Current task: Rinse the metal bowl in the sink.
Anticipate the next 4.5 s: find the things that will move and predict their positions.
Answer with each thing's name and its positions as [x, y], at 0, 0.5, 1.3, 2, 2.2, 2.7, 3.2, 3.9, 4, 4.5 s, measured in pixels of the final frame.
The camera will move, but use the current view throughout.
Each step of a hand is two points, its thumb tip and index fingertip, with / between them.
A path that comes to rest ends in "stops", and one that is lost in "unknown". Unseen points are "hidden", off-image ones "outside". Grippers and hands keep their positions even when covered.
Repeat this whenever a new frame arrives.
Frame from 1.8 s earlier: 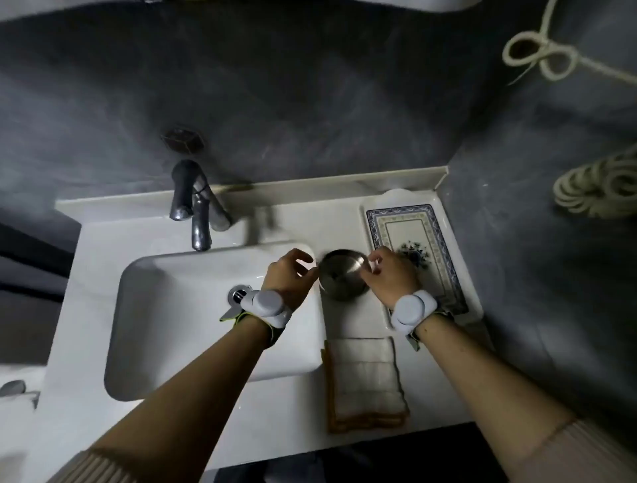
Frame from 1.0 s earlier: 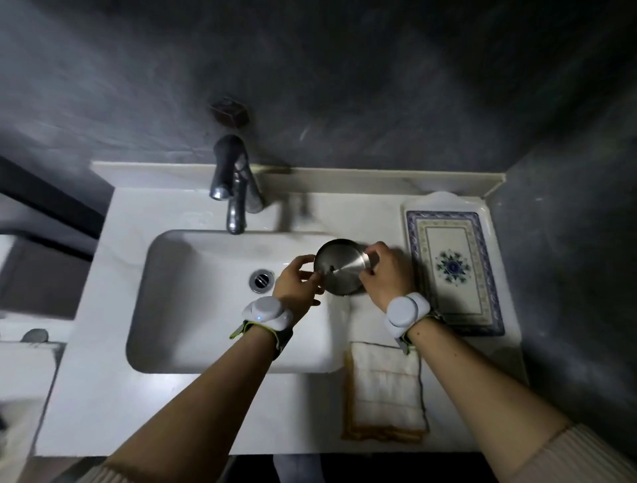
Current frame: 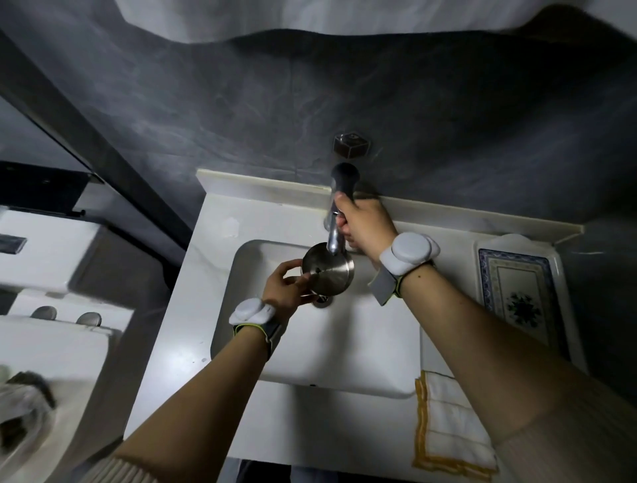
small round metal bowl: [327, 270] [331, 277] [329, 293] [329, 284] [334, 285] [330, 297] [312, 288] [344, 298] [340, 300] [320, 295]
left hand: [309, 276]/[306, 266] [312, 285]/[311, 273] [308, 284]/[310, 299] [304, 294]/[304, 282] [310, 294]/[312, 286] [306, 294]/[312, 309] [294, 290]/[289, 281] [318, 302]/[317, 298] [316, 299]/[315, 295] [293, 294]/[296, 294]
right hand: [337, 193]/[339, 222] [366, 212]/[358, 237] [354, 287]/[348, 298] [353, 291]/[349, 281] [356, 283]/[356, 276] [350, 284]/[347, 290] [333, 294]/[330, 290] [362, 288]/[360, 279] [361, 289]/[356, 275] [342, 288]/[338, 299]

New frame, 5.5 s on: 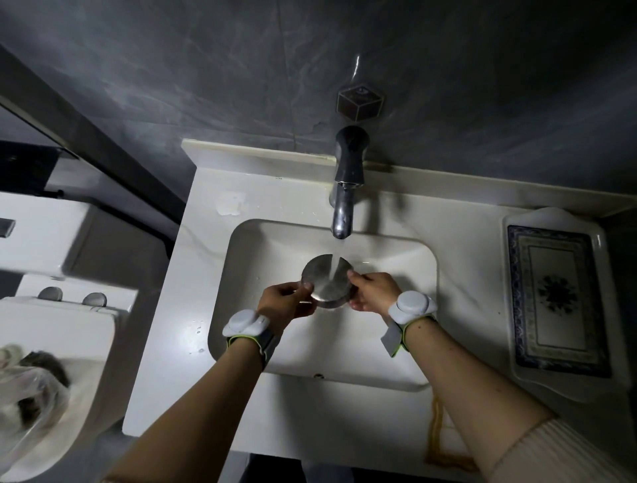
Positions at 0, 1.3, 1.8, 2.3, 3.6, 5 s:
small round metal bowl: [329, 281] [333, 280] [333, 277] [338, 270] [336, 281] [330, 282]
left hand: [309, 286]/[310, 289] [311, 291]/[310, 280] [309, 288]/[308, 277] [313, 286]/[310, 272] [298, 299]/[308, 274] [287, 285]/[305, 270]
right hand: [345, 271]/[349, 288] [350, 272]/[349, 263] [373, 239]/[365, 240] [347, 167]/[353, 193] [363, 295]/[358, 272] [355, 303]/[359, 283]

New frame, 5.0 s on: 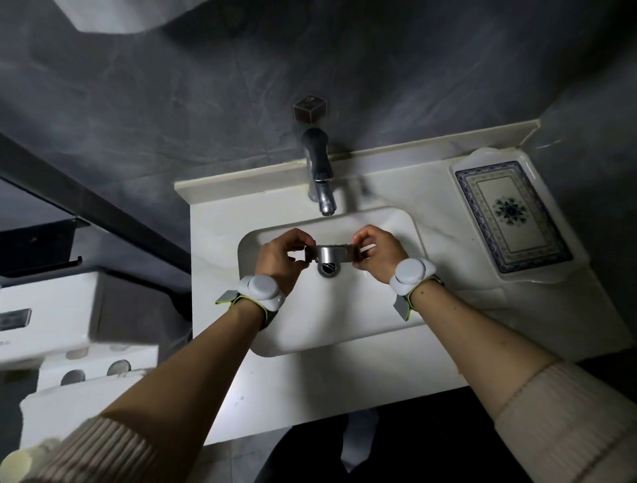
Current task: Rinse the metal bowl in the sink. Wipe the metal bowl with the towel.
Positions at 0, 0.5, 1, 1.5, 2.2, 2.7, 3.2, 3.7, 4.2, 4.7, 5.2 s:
small round metal bowl: [332, 254] [340, 261] [365, 279] [427, 287] [397, 270] [345, 265] [344, 267] [340, 255] [343, 245] [352, 266] [357, 249]
white towel with orange trim: [483, 304] [483, 304] [483, 304] [492, 325] [455, 274] [349, 251] [348, 265] [353, 263] [358, 278] [364, 310] [373, 297]
left hand: [299, 267]/[310, 250] [316, 277]/[316, 259] [355, 286]/[347, 276] [410, 294]/[405, 280] [381, 279]/[375, 266] [352, 275]/[354, 257] [358, 277]/[352, 254] [328, 238]/[333, 243] [333, 240]/[339, 237] [345, 252]/[353, 252] [351, 249]/[352, 240]
right hand: [358, 264]/[355, 247] [363, 267]/[360, 252] [421, 284]/[419, 279] [462, 329]/[486, 316] [445, 272]/[449, 265] [362, 257]/[348, 248] [350, 263]/[336, 258] [344, 251]/[333, 247] [344, 243]/[336, 238] [354, 261]/[345, 257] [357, 245]/[348, 239]

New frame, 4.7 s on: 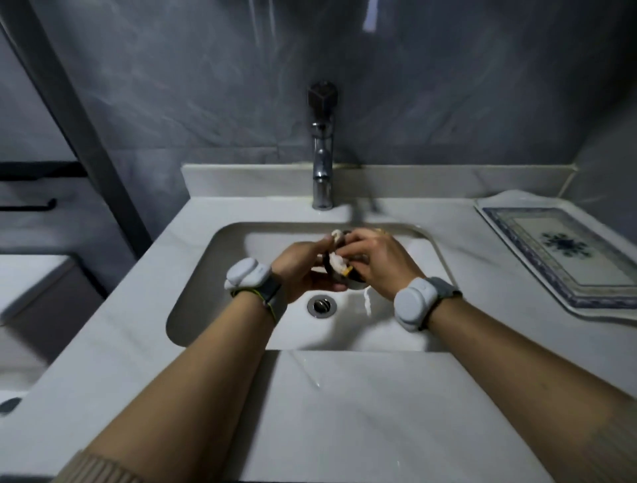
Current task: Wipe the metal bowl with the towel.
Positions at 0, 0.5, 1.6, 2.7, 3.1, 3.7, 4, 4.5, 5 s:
small round metal bowl: [344, 265] [353, 239] [359, 236] [355, 247] [348, 249] [356, 241] stops
white towel with orange trim: [341, 262] [357, 251] [361, 253] [352, 250] [350, 249] [367, 256] [355, 260] [363, 253] [357, 255]
left hand: [336, 236]/[349, 249] [344, 232]/[349, 231] [347, 233]/[349, 234] [341, 233]/[353, 240] [333, 222]/[346, 238] [350, 238]/[348, 239] [341, 220]/[352, 237] [352, 239]/[356, 240] [343, 221]/[356, 238]
right hand: [348, 261]/[337, 254] [354, 237]/[344, 227] [359, 237]/[349, 229] [354, 236]/[342, 228] [348, 248]/[334, 241] [360, 232]/[353, 221] [353, 250]/[341, 247] [362, 227]/[357, 219] [359, 244]/[345, 241]

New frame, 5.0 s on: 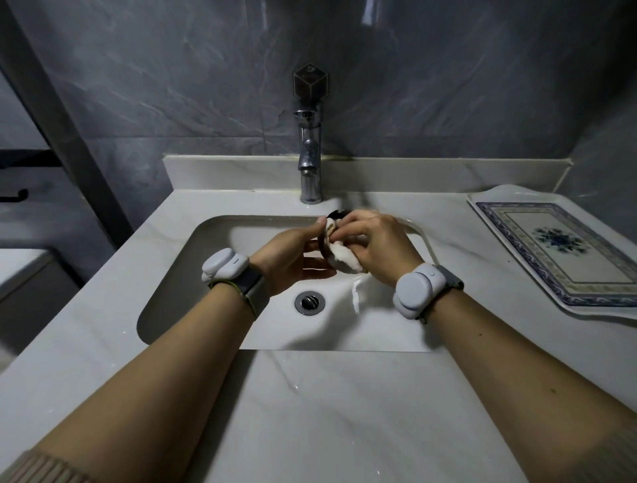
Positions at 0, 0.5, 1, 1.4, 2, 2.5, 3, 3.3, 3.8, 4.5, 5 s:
small round metal bowl: [341, 242] [346, 238] [347, 230] [337, 213] [345, 237] [350, 231] [350, 226] [348, 225] [342, 226] [351, 223] [344, 227]
white towel with orange trim: [343, 253] [348, 240] [358, 244] [336, 225] [341, 233] [355, 228] [352, 257] [350, 257] [338, 227] [358, 238] [343, 240]
left hand: [329, 217]/[344, 234] [337, 234]/[342, 238] [338, 237]/[339, 229] [327, 220]/[333, 216] [329, 218]/[350, 235] [339, 232]/[347, 238] [335, 237]/[338, 229] [332, 234]/[337, 232] [328, 225]/[341, 234] [342, 234]/[339, 222] [335, 229]/[337, 230]
right hand: [346, 241]/[332, 238] [353, 223]/[342, 218] [368, 229]/[362, 230] [343, 230]/[329, 215] [347, 223]/[338, 215] [370, 222]/[367, 228] [359, 242]/[364, 248] [348, 246]/[349, 252] [343, 230]/[335, 227] [364, 231]/[363, 234] [340, 233]/[337, 233]

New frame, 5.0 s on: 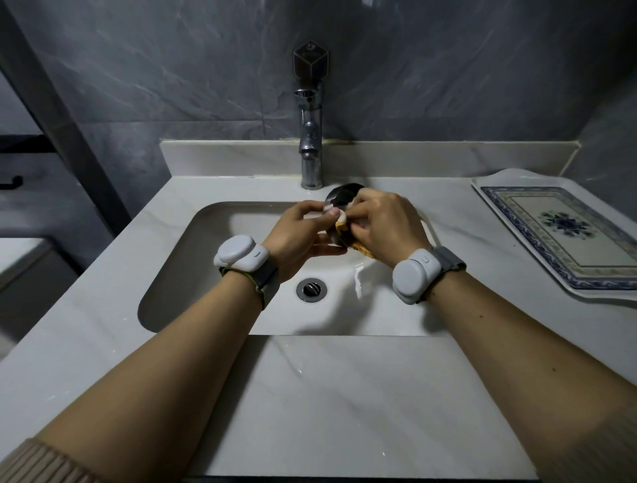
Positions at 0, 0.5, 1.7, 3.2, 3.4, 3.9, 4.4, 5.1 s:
small round metal bowl: [346, 212] [357, 219] [357, 220] [357, 237] [354, 224] [359, 261] [355, 225] [359, 240]
white towel with orange trim: [345, 225] [358, 207] [359, 209] [378, 212] [383, 212] [366, 231] [383, 214] [372, 210]
left hand: [337, 213]/[339, 215] [347, 214]/[346, 216] [348, 216]/[340, 215] [340, 229]/[348, 226] [334, 220]/[341, 221] [341, 241]/[352, 242] [334, 218]/[342, 221] [340, 223]/[349, 225]
right hand: [342, 218]/[339, 219] [372, 195]/[372, 198] [369, 199]/[365, 200] [376, 189]/[381, 216] [381, 187]/[386, 215] [354, 210]/[355, 221] [380, 188]/[394, 219] [371, 187]/[374, 211]

